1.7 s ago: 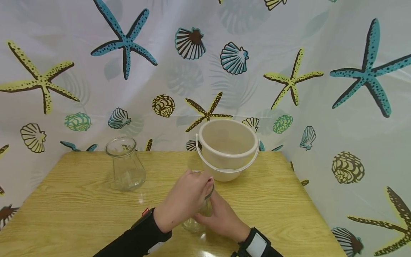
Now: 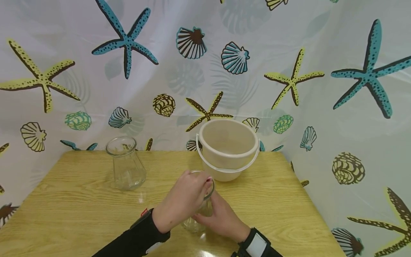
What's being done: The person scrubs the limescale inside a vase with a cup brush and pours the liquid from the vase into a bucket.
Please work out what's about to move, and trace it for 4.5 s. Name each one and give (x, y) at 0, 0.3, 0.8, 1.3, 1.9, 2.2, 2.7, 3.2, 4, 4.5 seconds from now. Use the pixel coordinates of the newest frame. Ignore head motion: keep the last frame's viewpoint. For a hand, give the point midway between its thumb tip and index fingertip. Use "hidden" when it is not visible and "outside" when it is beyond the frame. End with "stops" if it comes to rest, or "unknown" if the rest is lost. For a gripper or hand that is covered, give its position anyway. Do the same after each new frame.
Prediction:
clear glass vase: (199, 205) (199, 205) (199, 205) (199, 205) (197, 204) (195, 203) (193, 203) (190, 204) stops
pink cup brush with white sponge: hidden (204, 192) (200, 191) (204, 191) (200, 193) (196, 195) (188, 196) (190, 188) (184, 192) (185, 191)
left hand: (212, 182) (210, 182) (206, 178) (210, 180) (206, 184) (203, 183) (192, 181) (192, 175) (185, 176) (187, 175)

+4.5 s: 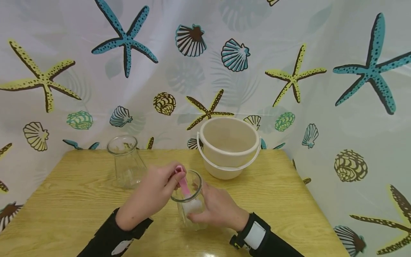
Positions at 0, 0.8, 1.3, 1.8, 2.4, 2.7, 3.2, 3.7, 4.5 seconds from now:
left hand: (187, 174) (185, 175) (188, 182) (185, 176) (184, 174) (188, 179) (190, 175) (192, 177) (186, 173)

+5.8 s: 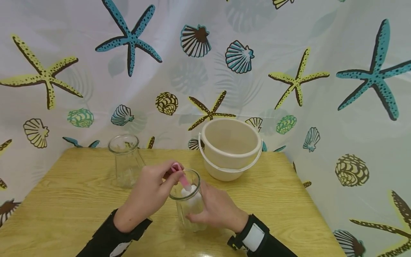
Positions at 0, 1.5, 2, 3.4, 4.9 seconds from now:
pink cup brush with white sponge: (185, 183) (187, 190) (188, 192) (185, 192) (191, 188)
left hand: (186, 171) (189, 175) (191, 177) (188, 179) (193, 177)

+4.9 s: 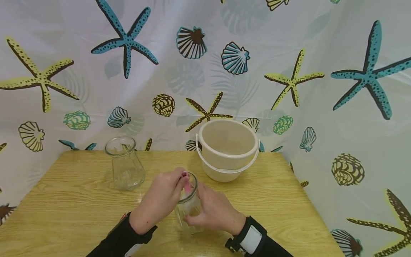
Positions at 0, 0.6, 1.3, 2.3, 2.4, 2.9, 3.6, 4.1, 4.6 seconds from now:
pink cup brush with white sponge: (187, 189) (186, 195) (188, 191) (176, 186) (172, 182) (153, 166) (154, 174) (148, 194) (157, 213)
left hand: (190, 178) (189, 182) (190, 179) (175, 169) (171, 167) (140, 157) (158, 174) (163, 196) (162, 229)

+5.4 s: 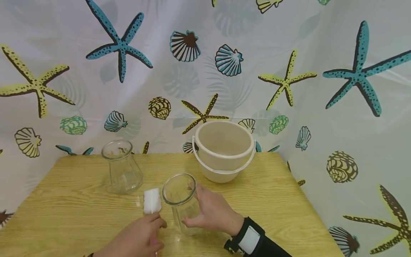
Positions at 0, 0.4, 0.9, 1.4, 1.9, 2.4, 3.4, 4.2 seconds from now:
clear glass vase: (183, 206) (183, 205) (186, 203) (185, 190) (193, 161) (195, 151) (199, 144) (195, 143)
left hand: (170, 231) (186, 206) (191, 199) (188, 187) (188, 160) (190, 146) (200, 133) (191, 138)
right hand: (188, 198) (187, 197) (189, 196) (186, 182) (191, 153) (193, 143) (199, 134) (195, 136)

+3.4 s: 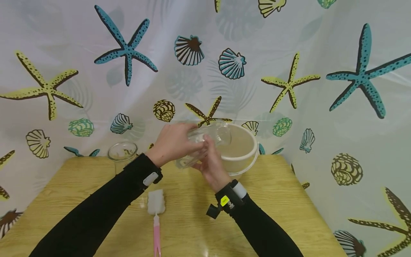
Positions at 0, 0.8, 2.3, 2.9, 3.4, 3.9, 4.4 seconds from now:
clear glass vase: (203, 146) (198, 144) (175, 164) stops
left hand: (204, 135) (195, 139) (171, 161) (170, 162) (165, 168) (153, 172) (129, 173)
right hand: (202, 135) (199, 138) (178, 154) (178, 153) (182, 157) (181, 171) (159, 180)

